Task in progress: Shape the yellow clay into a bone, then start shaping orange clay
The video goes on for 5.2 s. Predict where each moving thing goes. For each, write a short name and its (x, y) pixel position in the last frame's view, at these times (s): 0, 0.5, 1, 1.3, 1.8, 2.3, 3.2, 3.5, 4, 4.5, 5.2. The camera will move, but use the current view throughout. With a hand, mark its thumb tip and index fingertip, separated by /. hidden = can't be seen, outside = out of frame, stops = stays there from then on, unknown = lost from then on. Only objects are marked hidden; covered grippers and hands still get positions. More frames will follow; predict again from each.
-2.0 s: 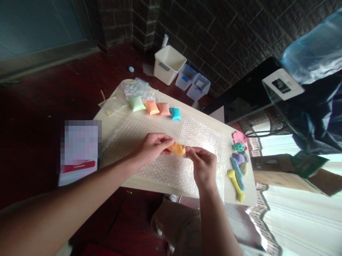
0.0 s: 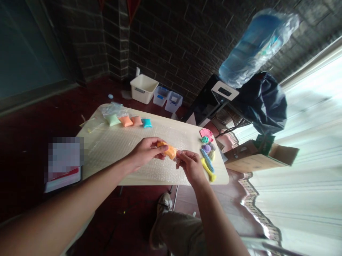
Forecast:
orange clay piece: (168, 151) (170, 149) (156, 146) (152, 146) (147, 147) (147, 147) (148, 143) (147, 147) (148, 148) (146, 143) (149, 143)
clear plastic clay wrapper: (175, 154) (176, 152) (164, 148) (159, 149) (152, 147) (152, 148) (155, 143) (153, 148) (155, 150) (153, 142) (156, 143)
left hand: (171, 147)/(168, 146) (167, 143)/(168, 144) (153, 137)/(154, 138) (150, 135)/(150, 140) (145, 142)/(145, 142) (144, 140)/(147, 144) (145, 140)/(148, 143) (145, 138)/(146, 146) (147, 144)/(148, 144) (145, 137)/(145, 140) (147, 143)/(151, 144)
right hand: (178, 150)/(177, 159) (179, 146)/(178, 150) (160, 155)/(167, 140) (159, 150)/(158, 149) (153, 144)/(153, 153) (153, 146)/(154, 149) (154, 147)/(160, 134) (153, 149)/(153, 149) (156, 145)/(158, 154) (157, 143)/(155, 150) (160, 142)/(160, 151)

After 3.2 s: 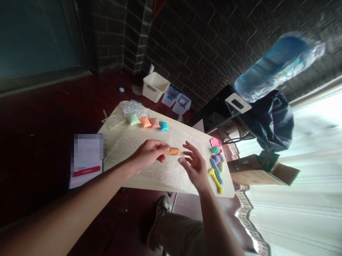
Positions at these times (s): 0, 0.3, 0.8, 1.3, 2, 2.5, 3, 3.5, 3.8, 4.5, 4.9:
orange clay piece: (173, 151) (171, 154) (173, 157) (170, 150) (174, 152) (171, 152) (170, 158) (172, 161) (173, 160) (169, 155) (170, 156)
clear plastic clay wrapper: (180, 153) (176, 157) (179, 160) (178, 151) (182, 153) (181, 156) (175, 161) (180, 161) (180, 159) (173, 150) (171, 151)
left hand: (172, 149)/(172, 150) (170, 146)/(168, 153) (174, 153)/(172, 152) (171, 145)/(168, 147) (175, 153)/(174, 152) (170, 154)/(171, 148) (170, 151)/(171, 152) (170, 152)/(168, 159) (170, 153)/(168, 159) (173, 160)/(169, 157) (173, 163)/(167, 161)
right hand: (180, 157)/(184, 144) (177, 158)/(175, 157) (182, 155)/(181, 163) (183, 154)/(176, 159) (186, 153)/(183, 160) (183, 158)/(182, 152) (177, 162)/(180, 163) (183, 159)/(180, 158) (184, 155)/(182, 155) (171, 165)/(168, 158) (171, 164)/(170, 165)

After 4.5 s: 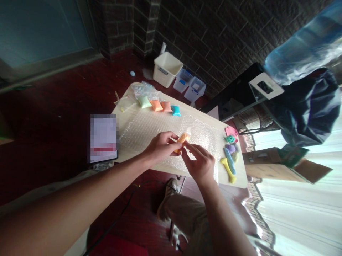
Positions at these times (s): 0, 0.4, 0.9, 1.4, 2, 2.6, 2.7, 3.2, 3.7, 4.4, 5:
orange clay piece: (182, 140) (182, 141) (182, 145) (185, 146) (189, 146) (185, 143) (179, 138) (181, 144) (182, 145) (188, 146) (186, 143)
clear plastic clay wrapper: (186, 135) (184, 136) (187, 140) (195, 143) (196, 148) (193, 144) (186, 139) (186, 141) (188, 146) (195, 150) (194, 146)
left hand: (185, 145)/(181, 142) (185, 148)/(179, 146) (182, 151)/(179, 148) (188, 151)/(188, 146) (187, 145)/(187, 140) (185, 140)/(184, 140) (183, 139)/(181, 139) (184, 148)/(180, 146) (186, 147)/(182, 145) (187, 145)/(186, 141) (184, 142)/(184, 140)
right hand: (184, 150)/(180, 143) (183, 149)/(182, 150) (184, 148)/(184, 150) (203, 141)/(201, 133) (196, 145)/(197, 149) (196, 140)/(197, 141) (192, 142)/(197, 140) (185, 151)/(183, 148) (188, 147)/(187, 153) (196, 147)/(195, 152) (198, 143)/(196, 147)

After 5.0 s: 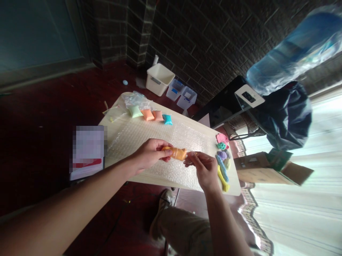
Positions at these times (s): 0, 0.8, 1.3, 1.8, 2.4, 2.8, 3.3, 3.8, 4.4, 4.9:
orange clay piece: (177, 153) (174, 150) (181, 144) (186, 150) (180, 154) (182, 154) (169, 140) (171, 142) (174, 141) (176, 154)
clear plastic clay wrapper: (185, 156) (184, 157) (182, 159) (181, 164) (174, 168) (177, 166) (168, 152) (169, 153) (173, 153) (169, 154)
left hand: (175, 152)/(175, 149) (177, 145)/(172, 150) (186, 159)/(181, 159) (188, 162)/(177, 167) (171, 166)/(170, 176) (180, 167)/(171, 169) (170, 152)/(164, 158) (170, 149)/(164, 159) (174, 152)/(167, 159) (171, 155)/(169, 157)
right hand: (189, 152)/(187, 157) (180, 164)/(185, 149) (185, 155)/(182, 162) (183, 162)/(177, 172) (173, 169)/(170, 179) (179, 165)/(175, 165) (169, 150)/(169, 155) (171, 150)/(171, 159) (174, 151)/(173, 156) (171, 153)/(175, 155)

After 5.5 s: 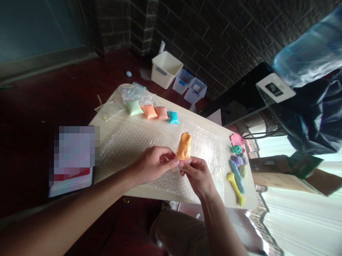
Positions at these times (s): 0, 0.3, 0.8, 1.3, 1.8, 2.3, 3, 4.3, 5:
orange clay piece: (184, 146) (182, 146) (178, 145) (181, 149) (182, 148) (179, 148) (175, 145) (176, 150) (177, 161)
clear plastic clay wrapper: (181, 162) (180, 163) (174, 160) (177, 162) (176, 161) (173, 161) (168, 156) (165, 152) (167, 161)
left hand: (181, 162)/(177, 166) (186, 164)/(183, 167) (179, 161)/(174, 163) (173, 160)/(172, 170) (176, 161)/(165, 169) (169, 161)/(164, 170) (167, 156)/(163, 162) (166, 155)/(169, 157) (162, 161)/(158, 171)
right hand: (179, 164)/(181, 167) (178, 162)/(177, 167) (177, 160)/(174, 166) (177, 162)/(177, 168) (178, 161)/(178, 166) (172, 160)/(171, 168) (172, 156)/(170, 162) (171, 157)/(170, 157) (173, 169)/(173, 153)

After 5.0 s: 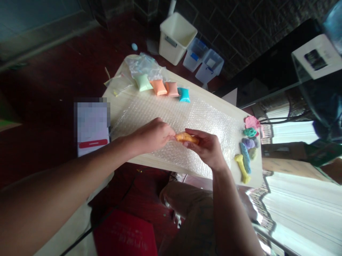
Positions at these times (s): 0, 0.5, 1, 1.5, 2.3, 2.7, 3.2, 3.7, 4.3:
orange clay piece: (187, 138) (183, 143) (183, 140) (184, 138) (185, 132) (193, 138) (186, 138) (194, 139) (209, 132)
clear plastic clay wrapper: (177, 137) (178, 140) (176, 134) (175, 133) (175, 128) (182, 130) (175, 132) (179, 130) (177, 122)
left hand: (172, 137)/(168, 146) (175, 137)/(173, 145) (173, 130)/(173, 136) (170, 126)/(171, 131) (179, 118)/(163, 131) (185, 130)/(180, 131) (171, 128)/(167, 133) (178, 127)/(179, 129) (174, 119)/(176, 120)
right hand: (183, 144)/(183, 131) (178, 146)/(179, 143) (174, 148)/(181, 139) (176, 144)/(191, 152) (190, 134)/(186, 129) (197, 127)/(189, 130) (181, 133)/(185, 140) (196, 125)/(187, 123) (218, 121)/(206, 116)

